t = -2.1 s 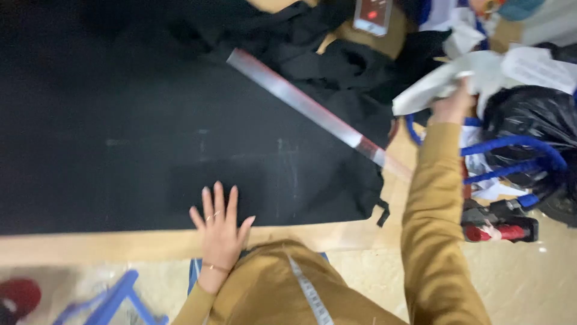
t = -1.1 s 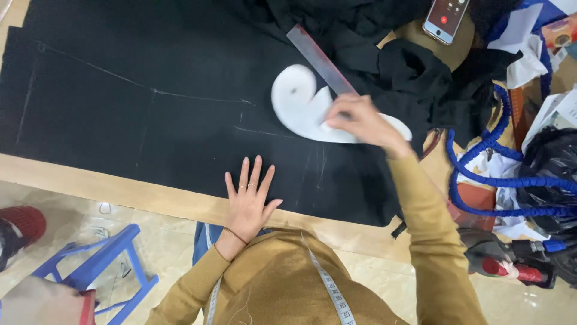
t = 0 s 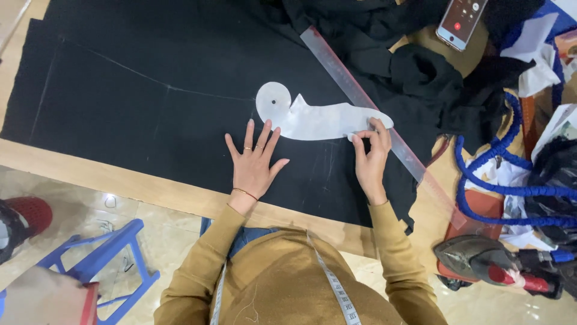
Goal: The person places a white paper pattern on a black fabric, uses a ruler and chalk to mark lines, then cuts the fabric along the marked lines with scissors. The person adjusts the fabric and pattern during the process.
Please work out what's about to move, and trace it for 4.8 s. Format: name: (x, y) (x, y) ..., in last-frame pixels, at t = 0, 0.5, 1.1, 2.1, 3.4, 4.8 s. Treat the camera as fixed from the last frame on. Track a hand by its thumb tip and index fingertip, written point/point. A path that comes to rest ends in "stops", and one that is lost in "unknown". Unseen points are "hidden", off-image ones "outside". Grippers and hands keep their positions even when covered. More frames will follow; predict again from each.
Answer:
white tailor's chalk: (352, 137) (369, 135) (375, 133) (373, 141) hidden hidden
left hand: (290, 159)/(280, 128) (290, 161)/(282, 129) (289, 160)/(280, 129) (280, 146)/(275, 129) (281, 125)/(314, 135) (299, 134)/(329, 132)
right hand: (355, 135)/(358, 138) (374, 134)/(374, 137) (382, 133)/(381, 136) (380, 140)/(381, 145) (246, 116)/(244, 118) (344, 135)/(350, 135)

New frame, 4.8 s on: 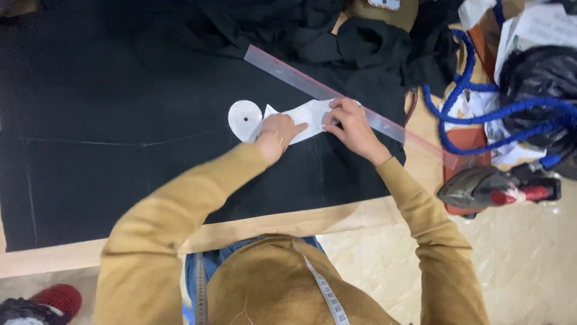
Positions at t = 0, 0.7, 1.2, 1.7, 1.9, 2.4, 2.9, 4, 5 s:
white French curve template: (296, 121) (285, 123) (236, 40) (245, 41) stops
clear ruler with red edge: (356, 110) (356, 110) (356, 110) (356, 110) (356, 110) (356, 110) (360, 111) (403, 154) (172, 200)
white tailor's chalk: hidden (311, 115) (274, 40) (237, 133) (238, 136) (231, 106) (361, 125) (430, 169) (317, 132)
left hand: (283, 139)/(310, 126) (296, 199)/(289, 168) (273, 186)/(251, 159) (261, 166)/(244, 147) (258, 165)/(244, 146) (257, 168)/(245, 147) (281, 203)/(275, 171) (244, 204)/(238, 173) (157, 209)/(148, 195)
right hand: (324, 127)/(330, 125) (310, 111)/(311, 112) (277, 38)/(284, 41) (240, 135)/(235, 130) (239, 138)/(235, 135) (232, 108)/(233, 108) (359, 125)/(365, 123) (431, 170)/(432, 168) (318, 131)/(316, 131)

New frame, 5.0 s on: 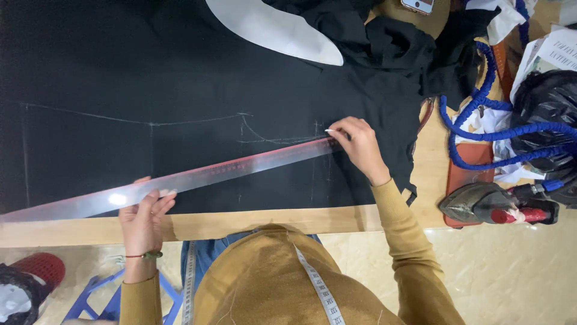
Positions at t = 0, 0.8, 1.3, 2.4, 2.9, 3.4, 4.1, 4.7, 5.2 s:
clear ruler with red edge: (171, 184) (166, 172) (159, 161) (136, 132) (190, 165) (307, 246) (318, 250) (299, 241) (246, 238)
white tailor's chalk: (329, 132) (316, 138) (294, 142) (245, 213) (251, 203) (297, 247) (309, 249) (311, 237) (288, 216)
left hand: (156, 193)/(147, 177) (148, 179)/(137, 164) (147, 168)/(140, 153) (136, 135)/(138, 117) (176, 156)/(181, 144) (277, 197)/(281, 177) (273, 188)/(275, 158) (126, 159)/(89, 136) (38, 198)/outside
right hand: (330, 131)/(328, 131) (317, 135)/(320, 139) (292, 139)/(295, 144) (243, 215)/(244, 212) (246, 206)/(253, 202) (291, 249)/(295, 249) (306, 249)/(308, 251) (309, 241)/(309, 245) (283, 222)/(287, 224)

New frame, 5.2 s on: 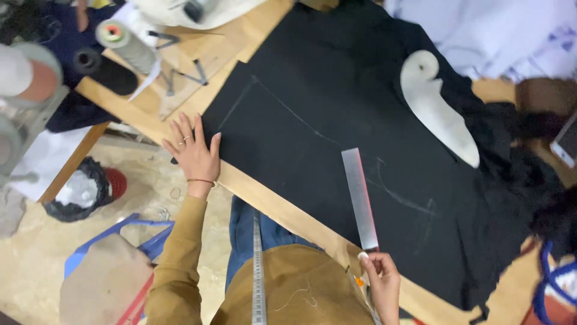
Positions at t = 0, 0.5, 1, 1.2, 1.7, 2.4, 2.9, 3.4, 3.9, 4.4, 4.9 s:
clear ruler with red edge: (371, 248) (369, 240) (471, 243) (427, 210) (427, 210) (427, 210) (427, 210) (427, 210) (427, 210) (427, 210) (413, 219)
white tailor's chalk: (363, 257) (357, 244) (380, 224) stops
cut black fabric piece with chalk lines: outside outside outside outside outside (493, 232) (323, 178) (332, 149) (343, 107) (285, 131) (248, 124)
left hand: (219, 134)/(196, 113) (240, 148)/(220, 126) (347, 218)/(356, 192) (342, 215)/(353, 189) (341, 216)/(346, 187) (372, 199)/(401, 201) (292, 160)/(332, 162) (261, 125)/(310, 135) (265, 67)/(290, 57) (196, 90)/(212, 81) (314, 161)/(318, 157)
right hand: (364, 258)/(365, 263) (361, 246)/(363, 251) (385, 226)/(390, 227) (447, 215)/(456, 211) outside (500, 300)/(513, 281) (361, 214)/(350, 189) (400, 190)/(401, 176) (456, 177)/(440, 155) (351, 189)/(354, 197) (367, 213)/(383, 202)

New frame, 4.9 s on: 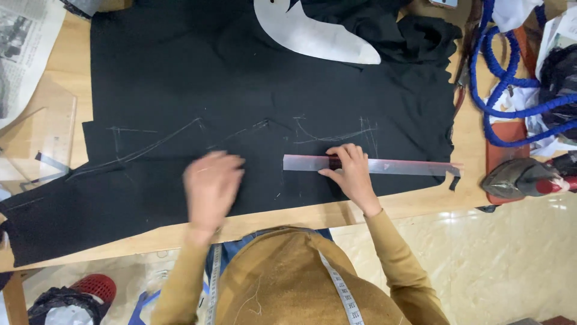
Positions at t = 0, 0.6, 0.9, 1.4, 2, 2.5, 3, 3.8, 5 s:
clear ruler with red edge: (356, 165) (430, 169) (418, 163) (368, 204) (355, 231) (353, 216) (331, 186) (325, 184) (342, 202)
cut black fabric piece with chalk lines: (149, 190) (155, 186) (154, 187) (161, 182) (159, 185) (148, 187) (143, 186) stops
left hand: (241, 171)/(242, 164) (284, 166)/(278, 134) (272, 183)/(268, 174) (272, 211)/(269, 208) (275, 156)/(265, 143) (253, 135)/(247, 135) (236, 138)/(230, 126) (239, 140)/(239, 134) (249, 131)/(243, 125)
right hand: (322, 173)/(328, 154) (399, 167)/(406, 165) (389, 154)/(395, 152) (355, 193)/(356, 178) (341, 220)/(338, 207) (341, 205)/(336, 192) (318, 178)/(310, 168) (313, 180)/(304, 170) (331, 197)/(324, 185)

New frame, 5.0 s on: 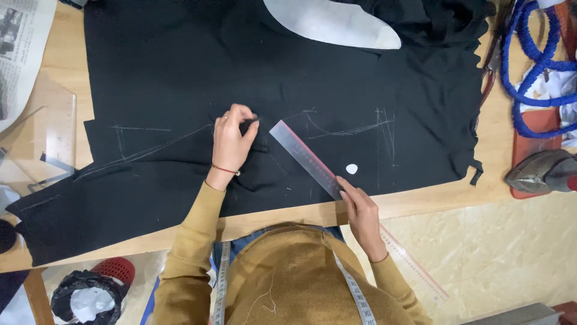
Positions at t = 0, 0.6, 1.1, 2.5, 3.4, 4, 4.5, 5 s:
clear ruler with red edge: (356, 206) (362, 199) (352, 173) (359, 175) (359, 171) (359, 170) (362, 170) (359, 198)
left hand: (256, 124)/(250, 119) (259, 157)/(255, 146) (268, 161)/(255, 135) (269, 154)/(253, 130) (268, 154)/(254, 130) (268, 153)/(253, 129) (269, 151)/(254, 129) (273, 163)/(246, 137)
right hand: (343, 194)/(336, 181) (339, 185)/(334, 173) (324, 163)/(319, 151) (325, 162)/(320, 151) (326, 159)/(322, 150) (325, 158)/(321, 149) (324, 157)/(320, 148) (333, 185)/(329, 168)

